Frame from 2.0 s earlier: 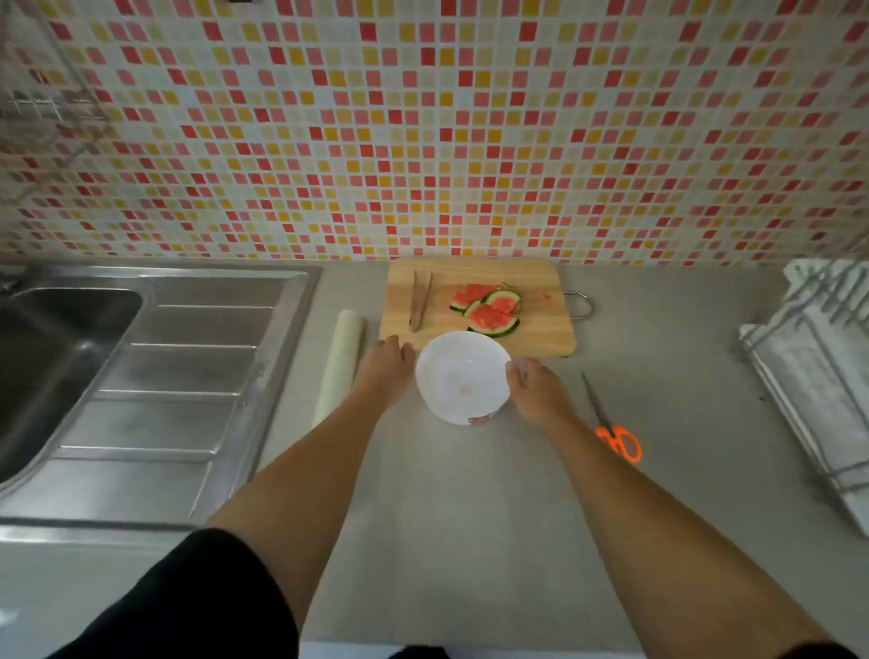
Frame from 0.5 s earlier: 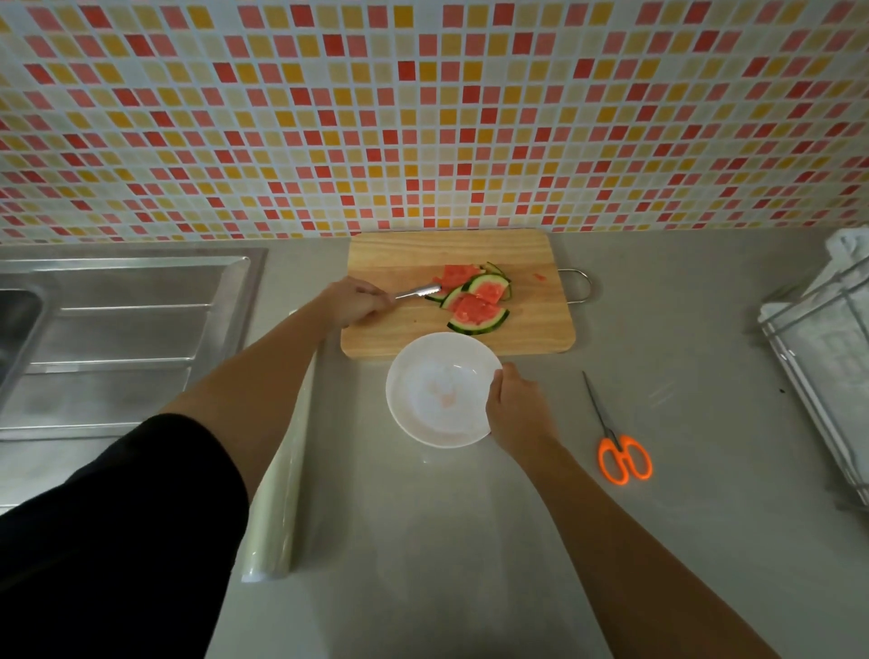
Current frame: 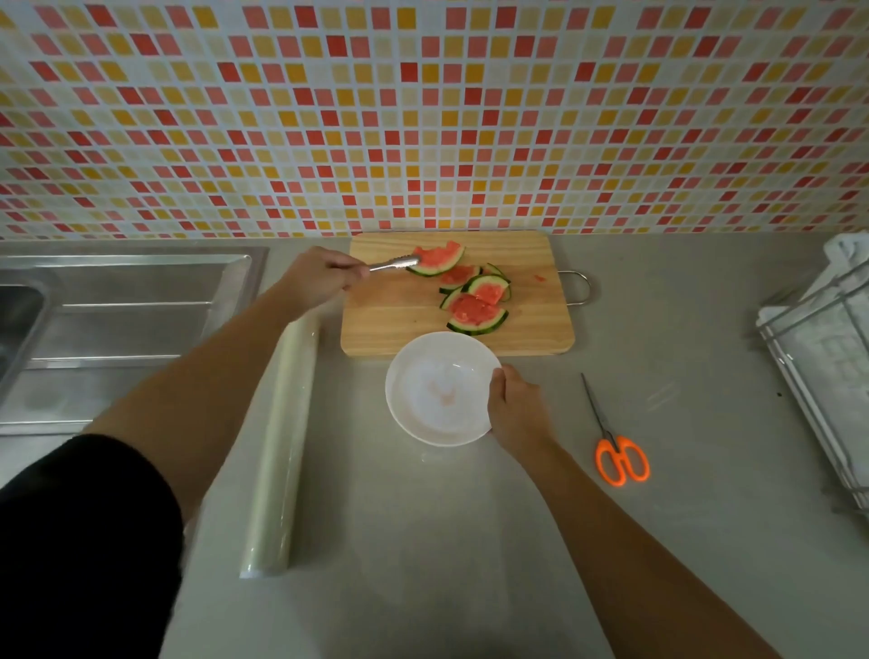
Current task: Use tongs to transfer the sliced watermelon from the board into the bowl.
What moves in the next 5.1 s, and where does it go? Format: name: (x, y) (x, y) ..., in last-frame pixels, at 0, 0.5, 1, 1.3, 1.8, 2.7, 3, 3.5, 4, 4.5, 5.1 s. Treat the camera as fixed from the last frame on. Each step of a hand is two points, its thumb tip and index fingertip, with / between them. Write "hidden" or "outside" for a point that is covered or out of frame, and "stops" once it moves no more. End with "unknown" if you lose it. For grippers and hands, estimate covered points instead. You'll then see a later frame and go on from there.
metal tongs: (390, 264) (403, 363) (432, 288) (451, 283) (446, 281) (402, 301) (398, 381) (383, 399) (431, 309) (435, 315) (408, 287)
long curved watermelon slice: (437, 260) (451, 392) (464, 393) stops
small watermelon wedge: (489, 289) (489, 289) (489, 289) (489, 289) (490, 293) (456, 313) (452, 394) (444, 427) stops
wide watermelon wedge: (452, 298) (452, 298) (452, 298) (452, 298) (452, 298) (425, 305) (436, 383) (427, 390) stops
large watermelon wedge: (477, 315) (477, 315) (477, 315) (477, 315) (477, 315) (477, 315) (477, 315) (477, 315) (477, 315) (480, 327) (457, 295)
left hand: (368, 270)/(369, 269) (384, 350)/(380, 354) (415, 288)/(398, 306) (436, 287)/(435, 288) (434, 286)/(434, 279) (372, 309)/(385, 297) (391, 384)/(398, 369) (377, 395)/(389, 370) (420, 315)/(419, 304) (423, 318)/(425, 302) (392, 300)/(394, 282)

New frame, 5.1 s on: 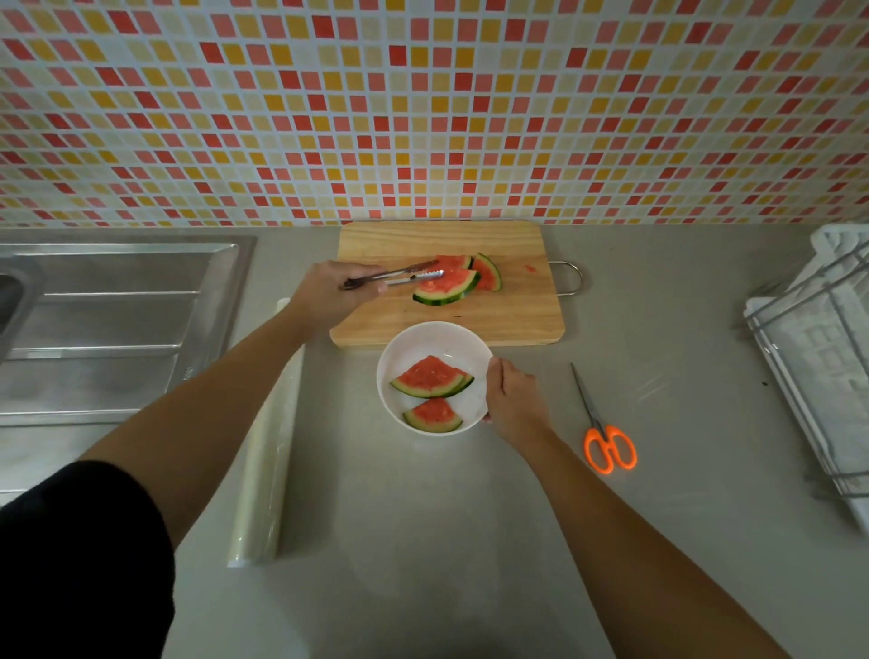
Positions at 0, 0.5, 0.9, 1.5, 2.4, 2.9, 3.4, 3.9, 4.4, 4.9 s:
metal tongs: (396, 276) (391, 348) (399, 285) (409, 267) (418, 266) (410, 260) (418, 355) (424, 261) (452, 274) (456, 276)
large watermelon wedge: (447, 284) (423, 379) stops
dark-rinded watermelon wedge: (456, 262) (456, 262) (456, 262) (456, 262) (455, 270) (443, 258) (445, 376) stops
left hand: (380, 290)/(383, 271) (380, 347)/(393, 323) (396, 294)/(388, 280) (405, 274)/(405, 288) (411, 270)/(402, 278) (396, 263)/(395, 269) (399, 342)/(402, 348) (406, 265)/(393, 283) (436, 276)/(425, 286) (445, 277)/(437, 286)

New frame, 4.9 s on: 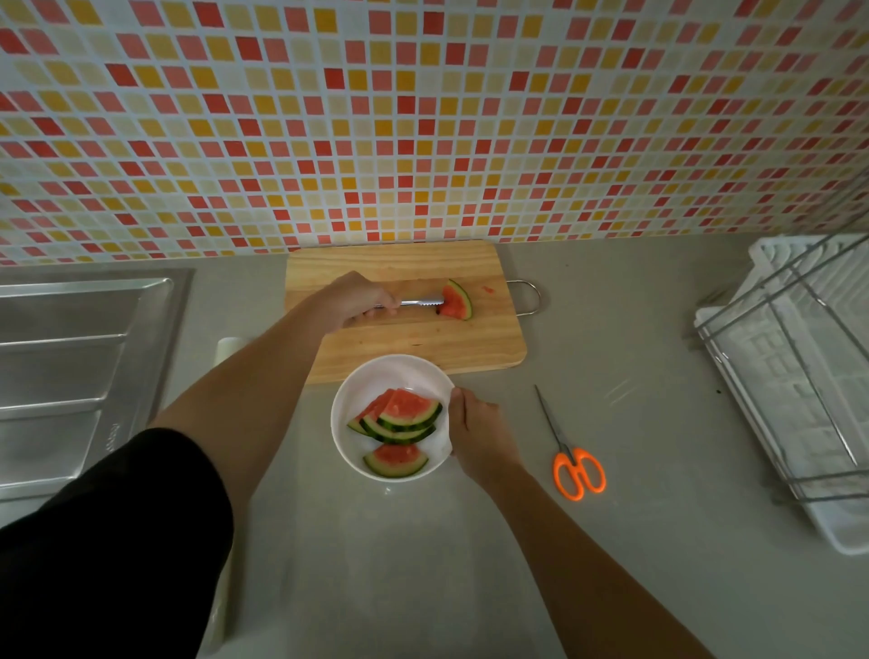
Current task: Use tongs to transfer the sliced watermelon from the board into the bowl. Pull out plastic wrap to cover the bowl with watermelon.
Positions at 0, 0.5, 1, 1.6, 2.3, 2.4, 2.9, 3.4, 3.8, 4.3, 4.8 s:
metal tongs: (413, 303) (392, 301) (355, 302) (326, 421) (322, 295) (323, 296) (319, 309) stops
white bowl: (392, 417) (392, 418) (394, 418) (395, 418) (397, 417) (397, 416) (396, 417) (403, 427) (407, 441) stops
roll of plastic wrap: (228, 530) (228, 530) (228, 530) (228, 530) (228, 530) (228, 530) (228, 530) (228, 530) (228, 530) (228, 530) (153, 522)
pale-rinded watermelon wedge: (455, 302) (441, 292) (414, 292) (389, 445) (398, 449) stops
left hand: (401, 304)/(394, 314) (379, 303)/(378, 317) (334, 303)/(338, 317) (313, 410)/(313, 401) (321, 311)/(312, 321) (325, 313)/(315, 322) (301, 316)/(300, 335) (327, 408)/(340, 436) (332, 423)/(345, 448) (165, 464)/(195, 474) (197, 487)/(200, 521)
right hand: (456, 389)/(449, 412) (456, 389)/(451, 411) (454, 388)/(450, 413) (450, 388)/(442, 417) (456, 392)/(450, 420) (457, 391)/(452, 421) (455, 389)/(448, 418) (459, 393)/(452, 421) (464, 405)/(457, 433) (328, 367)/(324, 366) (238, 369)/(262, 371)

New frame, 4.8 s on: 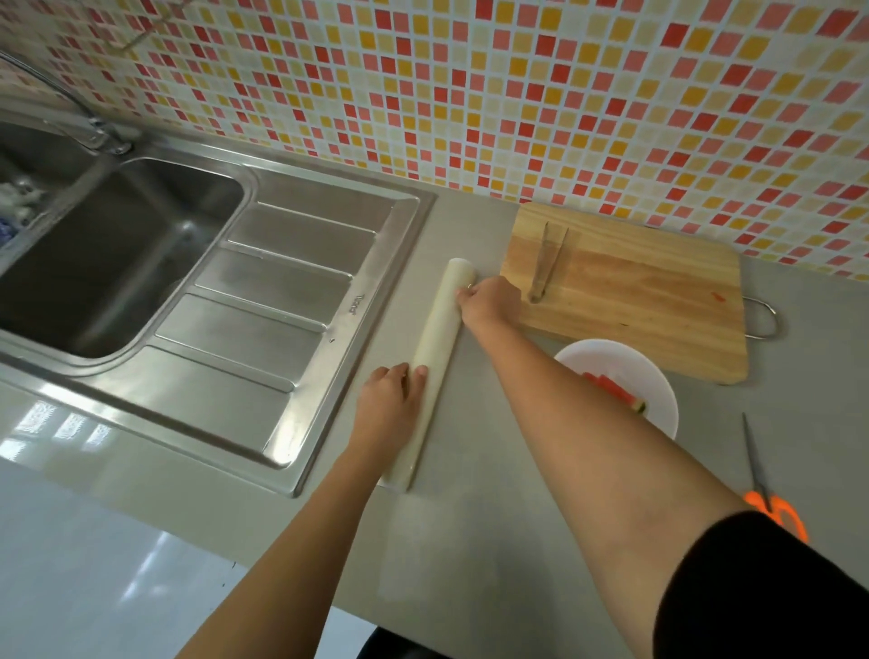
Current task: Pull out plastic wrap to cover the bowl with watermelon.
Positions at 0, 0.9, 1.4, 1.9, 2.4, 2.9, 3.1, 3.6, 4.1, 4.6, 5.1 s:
roll of plastic wrap: (429, 370) (453, 333) (482, 343) (471, 342) (475, 327) (484, 338) (488, 327) (482, 268) (471, 253) (470, 253) (457, 243)
left hand: (418, 366)/(410, 393) (449, 346)/(447, 326) (502, 351)/(471, 339) (486, 354)/(464, 336) (491, 318)/(476, 323) (491, 298)/(498, 331) (499, 286)/(492, 299) (488, 241)/(483, 243) (469, 218)/(470, 236) (466, 226)/(466, 240) (445, 211)/(447, 223)
right hand: (461, 288)/(473, 298) (514, 242)/(505, 245) (548, 223)/(516, 257) (565, 213)/(539, 232) (594, 215)/(527, 251) (628, 226)/(587, 237) (654, 220)/(590, 236) (503, 271)/(489, 307) (494, 283)/(489, 286) (523, 283)/(511, 285) (489, 294)/(485, 298)

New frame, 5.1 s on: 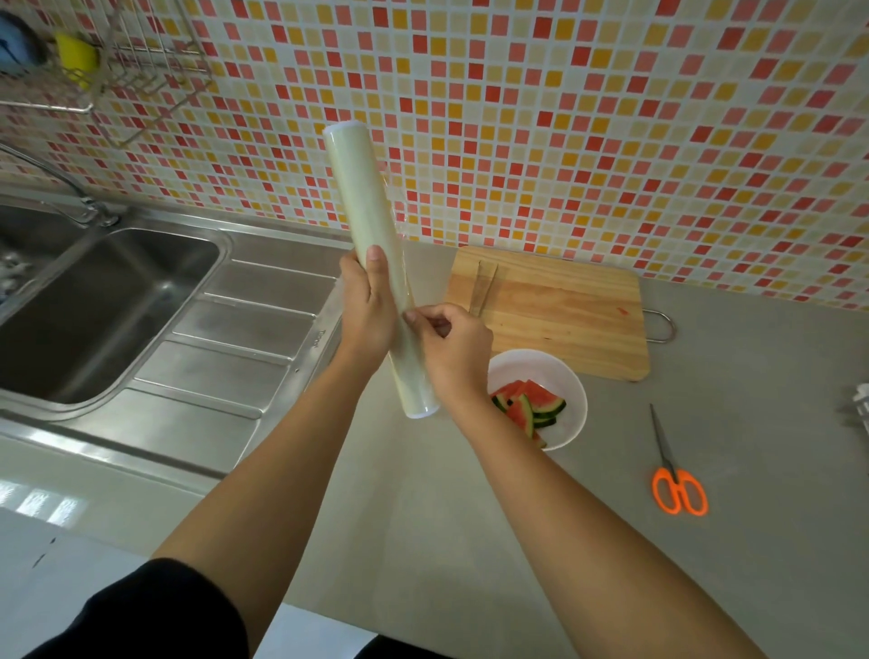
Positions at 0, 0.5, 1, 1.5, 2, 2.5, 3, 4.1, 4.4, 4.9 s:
roll of plastic wrap: (384, 272) (387, 273) (386, 251) (373, 253) (378, 254) (359, 236) (338, 237) (390, 257) (397, 261) (407, 272)
left hand: (371, 248)/(378, 259) (372, 247)/(388, 257) (370, 219)/(384, 229) (353, 224)/(369, 232) (398, 231)/(373, 230) (370, 199)/(361, 213) (352, 211)/(319, 224) (413, 219)/(397, 238) (416, 223)/(405, 240) (413, 230)/(410, 266)
right hand: (411, 309)/(410, 313) (432, 318)/(431, 322) (395, 330)/(405, 335) (427, 329)/(418, 328) (433, 338)/(423, 337) (413, 323)/(417, 334) (445, 315)/(448, 311) (457, 236)/(418, 268) (443, 229)/(413, 263) (475, 247)/(451, 263)

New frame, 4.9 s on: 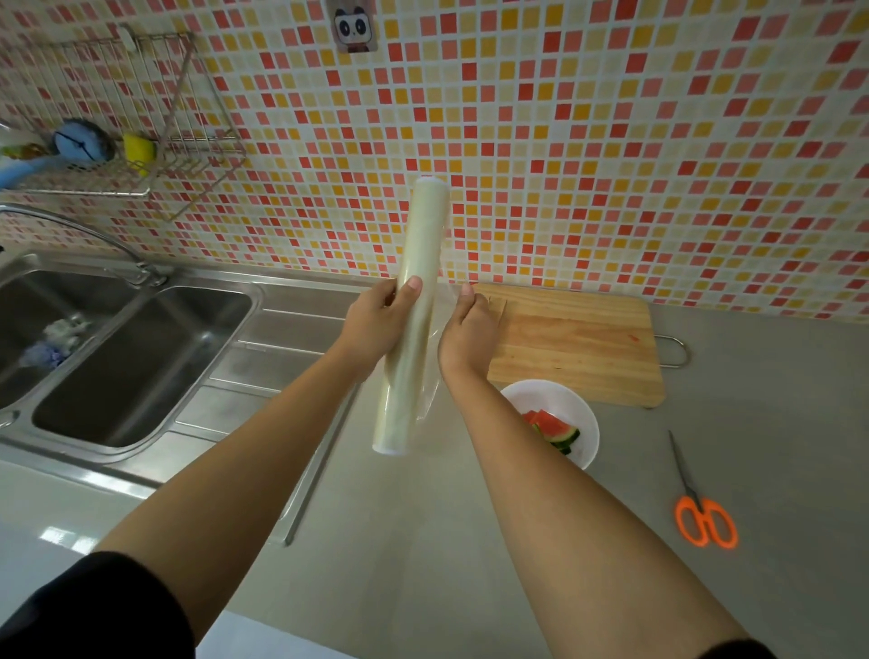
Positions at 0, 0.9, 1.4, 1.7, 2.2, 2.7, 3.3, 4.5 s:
roll of plastic wrap: (413, 312) (488, 377) (512, 395) (512, 405) (497, 399) (475, 411) (450, 407) (423, 414)
left hand: (415, 275)/(415, 307) (490, 320)/(509, 352) (514, 354)/(532, 377) (548, 376)/(517, 377) (533, 368)/(517, 385) (507, 388)/(499, 395) (485, 395)/(456, 379) (438, 386)/(425, 376)
right hand: (473, 286)/(454, 302) (577, 344)/(556, 346) (631, 372)/(616, 379) (646, 397)/(633, 399) (657, 406)/(643, 411) (660, 419)/(647, 427) (652, 423)/(641, 433) (640, 424)/(631, 437)

